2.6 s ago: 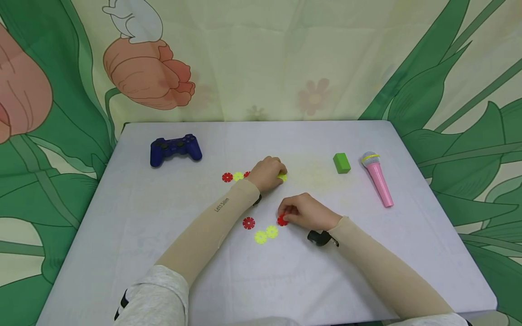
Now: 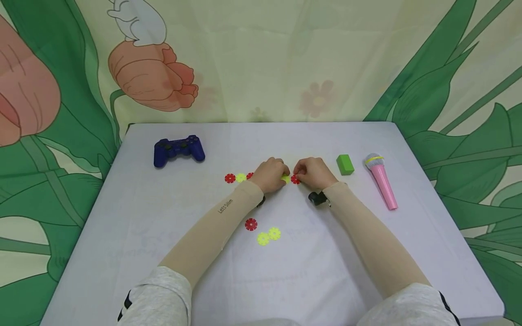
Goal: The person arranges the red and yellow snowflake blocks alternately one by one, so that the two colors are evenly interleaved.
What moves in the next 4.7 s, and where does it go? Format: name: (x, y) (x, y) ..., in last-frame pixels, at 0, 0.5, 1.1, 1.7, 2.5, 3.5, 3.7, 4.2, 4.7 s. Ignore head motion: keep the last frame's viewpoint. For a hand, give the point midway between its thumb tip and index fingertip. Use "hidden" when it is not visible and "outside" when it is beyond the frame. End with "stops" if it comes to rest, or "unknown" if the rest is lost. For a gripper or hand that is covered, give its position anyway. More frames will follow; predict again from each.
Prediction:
yellow snowflake block: (274, 234) (274, 234) (274, 234) (273, 234) (286, 223) (305, 190) (306, 185) (306, 179) (306, 179)
left hand: (289, 179) (296, 179) (302, 179) stops
right hand: (300, 175) (303, 175) (285, 218) (274, 237) (287, 222) (310, 186) (311, 181) (310, 175) (310, 175)

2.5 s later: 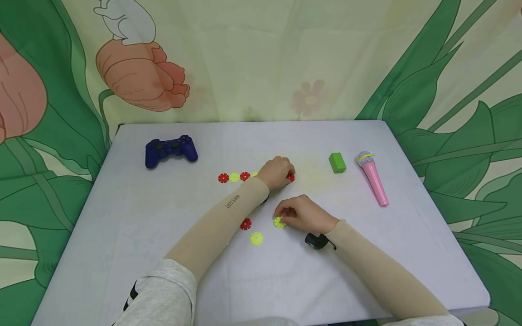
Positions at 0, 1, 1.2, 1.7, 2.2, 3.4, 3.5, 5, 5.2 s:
yellow snowflake block: (280, 222) (298, 188) (300, 183) (299, 178) stops
left hand: (295, 178) (294, 178) (294, 178) (294, 178) (294, 179) (295, 178) (294, 177) (304, 178) (305, 179)
right hand: (281, 221) (303, 185) (304, 179) (303, 173) (303, 174) (276, 210) (270, 215) (251, 225) (251, 224)

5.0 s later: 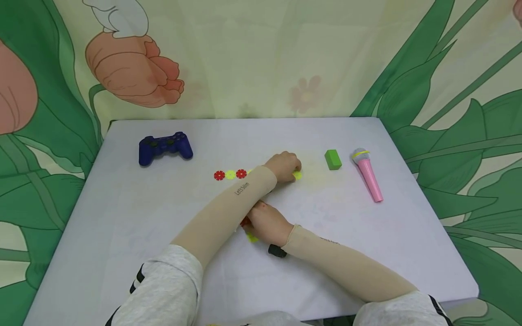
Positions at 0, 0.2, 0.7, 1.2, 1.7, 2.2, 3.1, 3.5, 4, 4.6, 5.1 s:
red snowflake block: (245, 222) (246, 222) (248, 221) (259, 220) (288, 201) (301, 186) (305, 175) (305, 175) (305, 175) (305, 175) (309, 176)
left hand: (300, 176) (301, 176) (301, 176) (302, 176) (300, 174) (300, 175) (300, 175) (300, 176) (300, 174) (306, 174) (312, 175)
right hand: (247, 222) (247, 221) (245, 218) (259, 220) (289, 202) (305, 184) (308, 174) (308, 174) (310, 173) (313, 181) (271, 234)

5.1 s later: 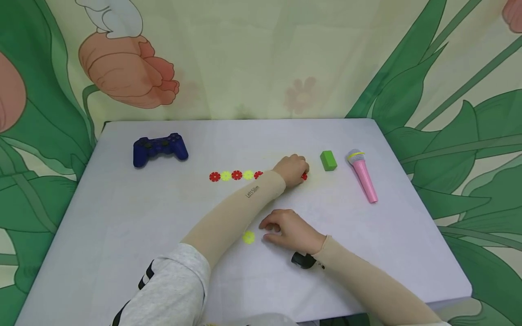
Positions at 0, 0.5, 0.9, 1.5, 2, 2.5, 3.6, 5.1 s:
yellow snowflake block: (249, 237) (246, 239) (245, 240) (250, 236) (260, 232) (286, 211) (311, 177) (310, 175)
right hand: (266, 234) (249, 248) (248, 245) (248, 239) (259, 234) (287, 211) (315, 176) (315, 171)

